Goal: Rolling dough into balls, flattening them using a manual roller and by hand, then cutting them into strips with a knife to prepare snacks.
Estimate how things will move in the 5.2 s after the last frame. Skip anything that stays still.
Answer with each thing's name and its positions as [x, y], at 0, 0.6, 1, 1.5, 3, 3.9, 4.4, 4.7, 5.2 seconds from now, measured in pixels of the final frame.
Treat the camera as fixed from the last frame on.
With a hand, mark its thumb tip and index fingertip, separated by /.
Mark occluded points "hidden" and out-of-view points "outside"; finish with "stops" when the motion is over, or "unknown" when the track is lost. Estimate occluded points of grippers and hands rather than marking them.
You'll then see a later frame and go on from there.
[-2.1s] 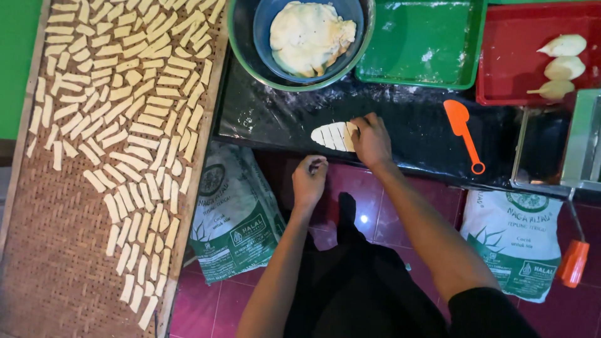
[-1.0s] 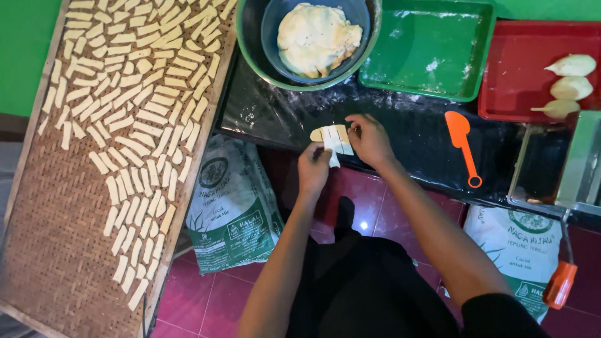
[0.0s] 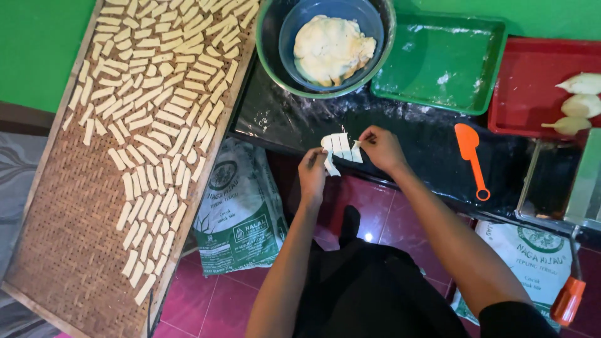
pale dough strip: [331, 163] [335, 175] [324, 171] [253, 183] [111, 144] [67, 140] [45, 141] [37, 144] [45, 126]
pale dough strip: [357, 152] [353, 142] [321, 139] [215, 159] [56, 110] [5, 101] [55, 89] stops
left hand: [326, 153]/[329, 150] [332, 158]/[338, 153] [319, 153]/[325, 144] [231, 167]/[231, 163] [76, 130]/[78, 129] [23, 118]/[32, 122] [4, 135]/[5, 134] [7, 144]/[4, 145] [9, 126]/[6, 127]
right hand: [364, 145]/[360, 143] [356, 146]/[355, 139] [324, 138]/[323, 128] [224, 151]/[221, 145] [85, 107]/[83, 105] [45, 102]/[39, 97] [29, 124]/[30, 126] [16, 134]/[21, 132] [31, 111]/[30, 112]

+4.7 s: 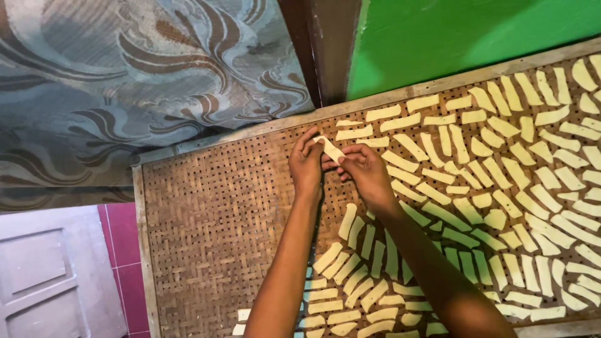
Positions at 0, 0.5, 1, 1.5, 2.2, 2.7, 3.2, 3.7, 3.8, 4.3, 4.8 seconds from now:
pale dough strip: [332, 150] [353, 133] [365, 129] [343, 118] [350, 118] [398, 192] stops
left hand: [320, 143]/[315, 131] [340, 127]/[334, 116] [350, 128]/[342, 112] [330, 122]/[329, 116] [332, 126]/[333, 126] [346, 153]/[345, 141] outside outside outside outside outside
right hand: [339, 160]/[341, 152] [369, 137]/[367, 133] [381, 135]/[377, 129] [357, 118]/[356, 115] [370, 115]/[371, 115] [447, 172]/[440, 162] outside outside outside outside outside

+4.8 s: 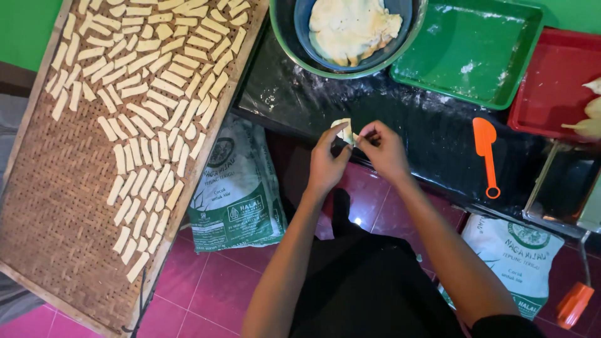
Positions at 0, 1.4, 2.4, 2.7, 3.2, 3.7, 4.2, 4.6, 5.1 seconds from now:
pale dough strip: [346, 134] [323, 168] [182, 165] [126, 155] hidden hidden hidden outside outside
pale dough strip: hidden [332, 137] [126, 156] [51, 140] outside outside outside stops
left hand: [349, 149]/[347, 123] [327, 149]/[322, 134] [194, 149]/[193, 147] [137, 138]/[136, 138] [81, 118]/[83, 116] [33, 110]/[38, 107] [20, 117]/[19, 113] [23, 106]/[17, 101] [26, 105]/[33, 97]
right hand: [357, 142]/[360, 138] [343, 132]/[343, 126] [191, 129]/[189, 123] [132, 120]/[131, 115] [81, 102]/[82, 99] [43, 91]/[44, 92] [34, 92]/[34, 93] [29, 101]/[37, 104] [16, 99]/[14, 96]

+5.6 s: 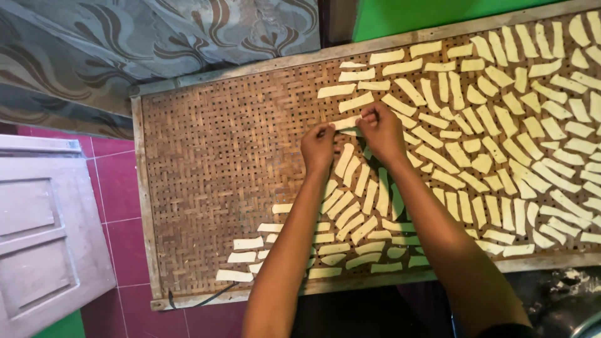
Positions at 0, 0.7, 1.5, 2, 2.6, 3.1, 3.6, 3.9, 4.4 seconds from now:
pale dough strip: [347, 123] [338, 116] [342, 114] [345, 123] [345, 131] [371, 165] stops
left hand: [334, 127]/[334, 126] [326, 121]/[328, 118] [326, 122]/[327, 118] [328, 131]/[329, 132] [328, 141]/[328, 137] [370, 200]/[366, 200] outside outside outside
right hand: [358, 123]/[360, 118] [352, 117]/[355, 111] [360, 114]/[361, 106] [367, 125]/[363, 121] [371, 136]/[363, 129] [442, 224]/[438, 217] outside outside outside

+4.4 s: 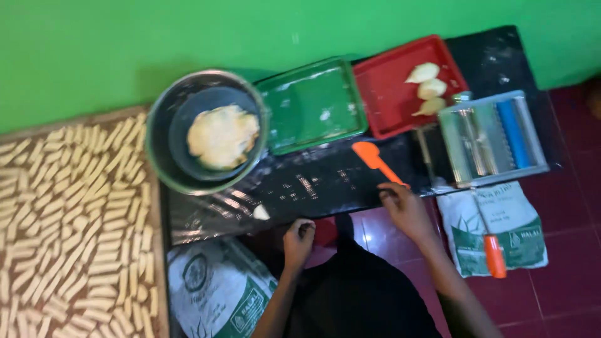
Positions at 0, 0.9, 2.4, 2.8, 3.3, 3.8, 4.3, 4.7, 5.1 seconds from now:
small lump of dough: [424, 72] [408, 90] [429, 47] [430, 62] [350, 175] [332, 228] [308, 303] [311, 292] [321, 288]
left hand: [312, 230]/[313, 226] [390, 155]/[398, 133] [397, 148]/[390, 138] [403, 137]/[396, 129] [336, 142]/[355, 127] [280, 218]/[288, 178] [271, 242]/[278, 185] [270, 253]/[285, 195] [292, 253]/[315, 200]
right hand: [385, 201]/[378, 190] [405, 104]/[402, 78] [429, 37]/[425, 42] [435, 49]/[422, 51] [346, 172]/[348, 170] [301, 293]/[291, 243] [324, 334]/[309, 257] [331, 316]/[312, 236] [321, 322]/[307, 238]

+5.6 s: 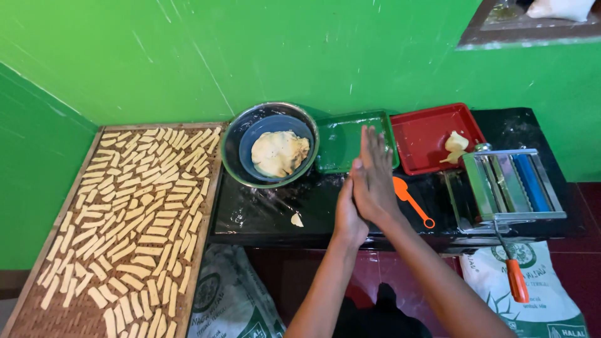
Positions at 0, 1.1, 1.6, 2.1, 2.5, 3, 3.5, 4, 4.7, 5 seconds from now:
small lump of dough: hidden [352, 188] [342, 194] [347, 203] [340, 202] [332, 201] [331, 197] [332, 203] [347, 199] [336, 203]
left hand: [349, 173]/[361, 165] [345, 179]/[345, 157] [333, 178]/[332, 151] [318, 167]/[320, 137] [340, 172]/[344, 142] [312, 167]/[320, 139] [311, 167]/[320, 143] [299, 171]/[311, 153] [330, 165]/[345, 156] [318, 160]/[336, 140]
right hand: [356, 160]/[364, 126] [344, 167]/[343, 140] [338, 202]/[331, 170] [349, 167]/[344, 147] [348, 179]/[348, 151] [340, 178]/[336, 151] [336, 175]/[333, 147] [365, 188]/[363, 169] [336, 192]/[337, 158] [341, 202]/[335, 173]

